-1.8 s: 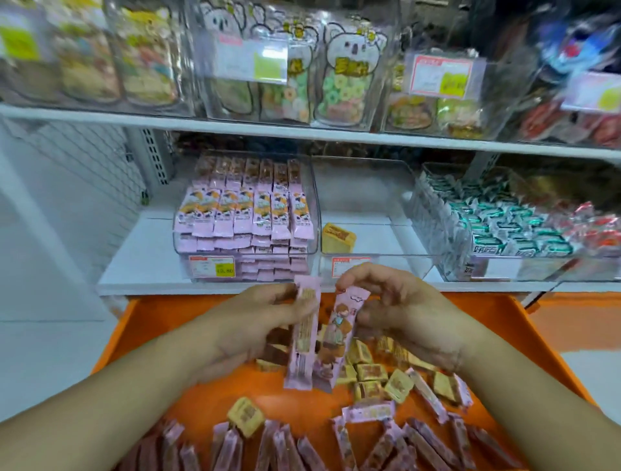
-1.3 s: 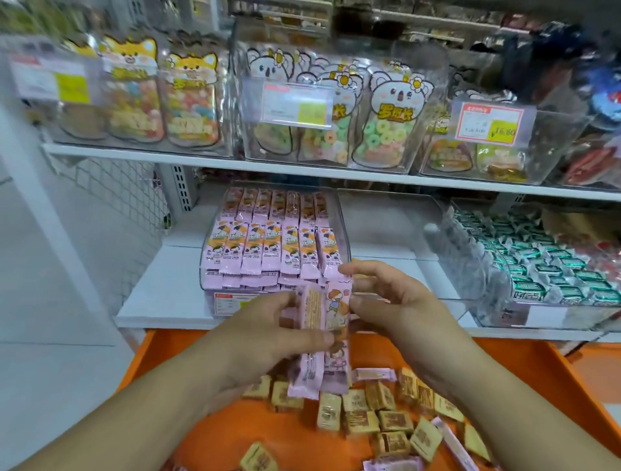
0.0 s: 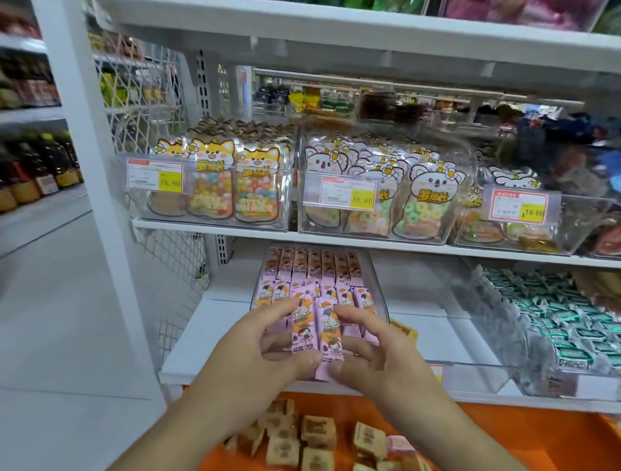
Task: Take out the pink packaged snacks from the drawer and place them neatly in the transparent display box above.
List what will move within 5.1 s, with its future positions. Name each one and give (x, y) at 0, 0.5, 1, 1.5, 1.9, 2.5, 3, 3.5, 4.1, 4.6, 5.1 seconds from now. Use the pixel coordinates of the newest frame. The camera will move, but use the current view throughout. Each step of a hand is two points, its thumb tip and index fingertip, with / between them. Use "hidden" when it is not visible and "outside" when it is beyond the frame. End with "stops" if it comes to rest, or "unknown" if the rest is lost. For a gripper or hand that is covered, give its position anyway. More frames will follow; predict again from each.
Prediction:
pink snack packet: (304, 322) (284, 277) (273, 256) stops
pink snack packet: (329, 330) (302, 283) (287, 256) stops
pink snack packet: hidden hidden hidden hidden hidden outside outside outside (355, 470) (349, 398) (339, 391)
pink snack packet: hidden hidden hidden hidden hidden outside outside outside (380, 462) (367, 397) (359, 375)
left hand: (324, 360)/(304, 296) (288, 292)/(285, 264) (277, 265)/(271, 255) (268, 260)/(272, 240) (270, 285)/(271, 259) outside outside outside (363, 408)/(361, 383) (361, 406)/(350, 360) (344, 409)/(358, 392)
right hand: (323, 371)/(331, 312) (304, 286)/(299, 271) (285, 263)/(286, 250) (282, 261)/(283, 245) (291, 290)/(288, 261) outside outside outside (373, 401)/(379, 421) (368, 352)/(385, 358) (358, 414)/(372, 350)

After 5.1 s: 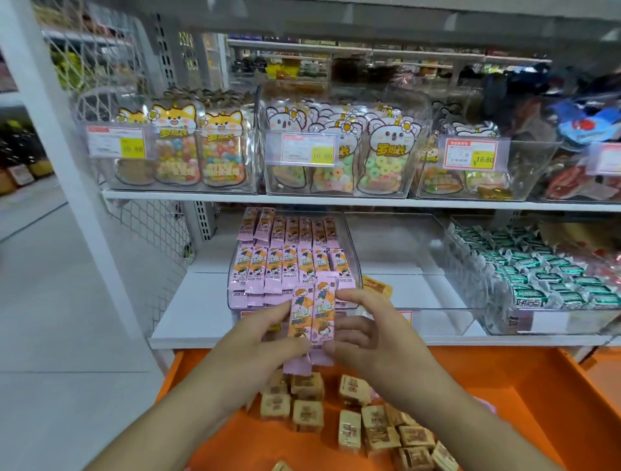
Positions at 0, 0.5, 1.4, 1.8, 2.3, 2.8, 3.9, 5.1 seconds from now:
pink snack packet: (301, 325) (298, 299) (276, 225) stops
pink snack packet: (324, 316) (319, 298) (289, 225) stops
pink snack packet: outside outside outside outside outside outside outside (407, 466)
pink snack packet: (514, 446) (514, 446) (514, 446) (514, 446) (514, 446) (514, 446) (514, 446) (494, 421)
left hand: (311, 345)/(320, 326) (300, 328)/(298, 279) (278, 225)/(280, 211) (274, 229)/(275, 218) (270, 227)/(271, 214) (270, 230)/(268, 228) outside/(388, 445) outside/(399, 468)
right hand: (325, 349)/(337, 295) (312, 335)/(318, 290) (291, 230)/(289, 220) (300, 227)/(294, 220) (291, 226)/(286, 212) (298, 233)/(293, 215) (451, 448)/(428, 420) (484, 434)/(491, 426)

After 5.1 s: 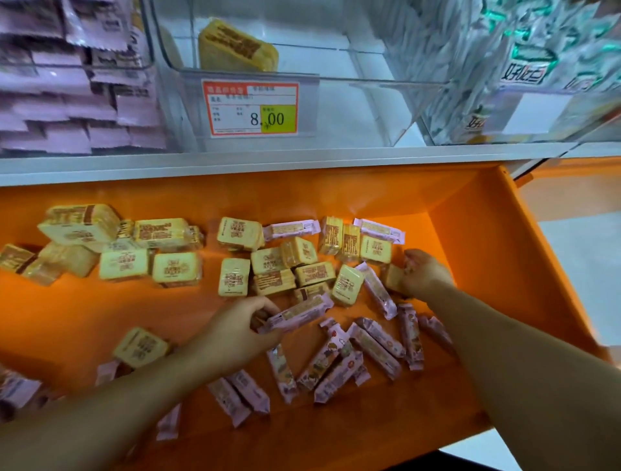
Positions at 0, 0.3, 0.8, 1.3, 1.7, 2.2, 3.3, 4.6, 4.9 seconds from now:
pink snack packet: (296, 314) (291, 303) (158, 214) outside outside outside outside outside outside
pink snack packet: (404, 250) (401, 246) (276, 191) outside outside outside outside outside outside
left hand: (288, 329)/(285, 318) (276, 315)/(273, 304) (115, 279)/(152, 231) unknown
right hand: (391, 265)/(399, 255) (400, 249)/(407, 242) (272, 247)/(244, 169) unknown

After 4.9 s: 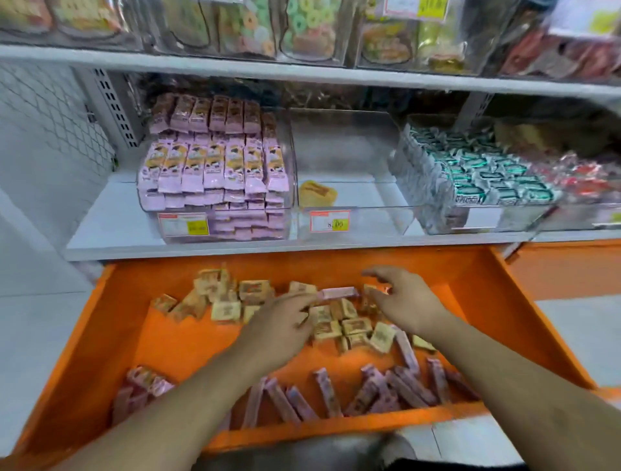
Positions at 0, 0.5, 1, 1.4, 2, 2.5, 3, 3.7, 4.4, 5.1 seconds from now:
pink snack packet: (339, 292) (339, 292) (350, 306) (348, 309) (339, 292) (294, 253) (251, 205) (237, 213) (232, 172) (235, 142)
pink snack packet: (391, 284) (398, 289) (398, 299) (399, 304) (380, 292) (320, 249) (278, 203) (300, 182) (256, 175) (283, 125)
left hand: (318, 312)/(323, 295) (352, 295)/(354, 284) (354, 309)/(345, 294) (353, 318)/(349, 305) (354, 283)/(345, 280) (301, 263)/(309, 242) (252, 211)/(246, 176) (233, 203)/(229, 182) (252, 192)/(235, 163) (242, 149)/(237, 109)
right hand: (365, 291)/(360, 276) (406, 307)/(400, 291) (404, 312)/(407, 298) (402, 323)/(405, 312) (372, 307)/(382, 298) (297, 265)/(325, 245) (290, 194)/(276, 184) (302, 187)/(308, 165) (260, 213)/(257, 168) (278, 141)/(283, 114)

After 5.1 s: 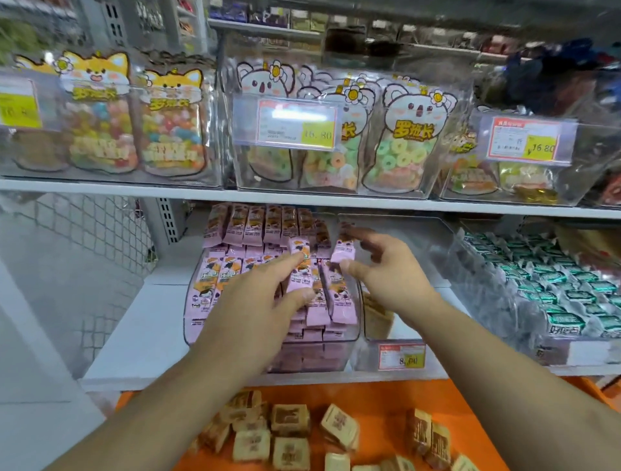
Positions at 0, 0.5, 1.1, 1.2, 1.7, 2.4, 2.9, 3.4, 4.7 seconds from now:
pink snack packet: (300, 270) (296, 268) (265, 275) (239, 280) (203, 287) (202, 272) stops
pink snack packet: (344, 243) (325, 228) stops
pink snack packet: hidden hidden hidden hidden hidden outside outside outside (298, 431)
pink snack packet: outside outside outside outside outside outside outside outside (329, 412)
left hand: (312, 283)/(307, 237) (307, 286)/(302, 243) (277, 300)/(270, 253) (248, 305)/(242, 258) (207, 302)/(203, 260) (156, 351)/(163, 304) outside outside (315, 419)/(318, 398)
right hand: (340, 260)/(344, 231) (325, 246)/(322, 214) (326, 280)/(325, 241) (300, 300)/(295, 256) (220, 305)/(214, 263) (242, 365)/(236, 321) outside outside (326, 408)/(326, 384)

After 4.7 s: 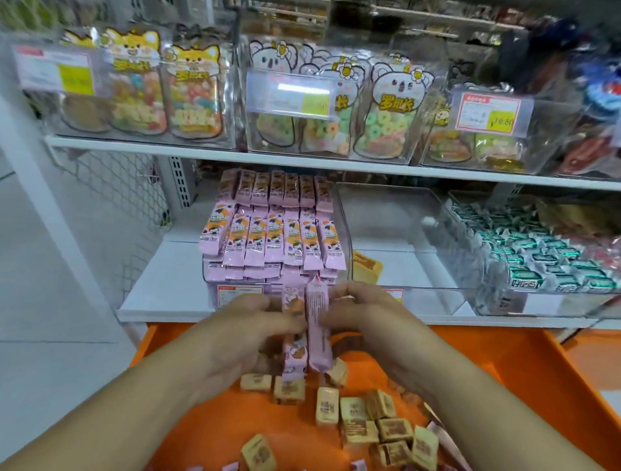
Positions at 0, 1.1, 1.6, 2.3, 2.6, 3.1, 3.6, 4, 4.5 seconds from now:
pink snack packet: (294, 325) (293, 294) (280, 267) (231, 215) (230, 231) stops
pink snack packet: (318, 323) (319, 290) (306, 268) (255, 223) (254, 232) stops
left hand: (307, 328)/(311, 318) (307, 285)/(277, 287) (302, 293)/(274, 254) (240, 242)/(232, 200) (235, 238)/(235, 216) (219, 235)/(232, 217) (232, 256)/(236, 221) (233, 260)/(238, 220) (281, 389)/(287, 363)
right hand: (316, 320)/(317, 308) (315, 295)/(325, 277) (293, 295)/(314, 262) (248, 246)/(254, 214) (244, 251)/(252, 220) (252, 244)/(255, 217) (247, 249)/(253, 212) (253, 252)/(259, 207) (298, 377)/(296, 339)

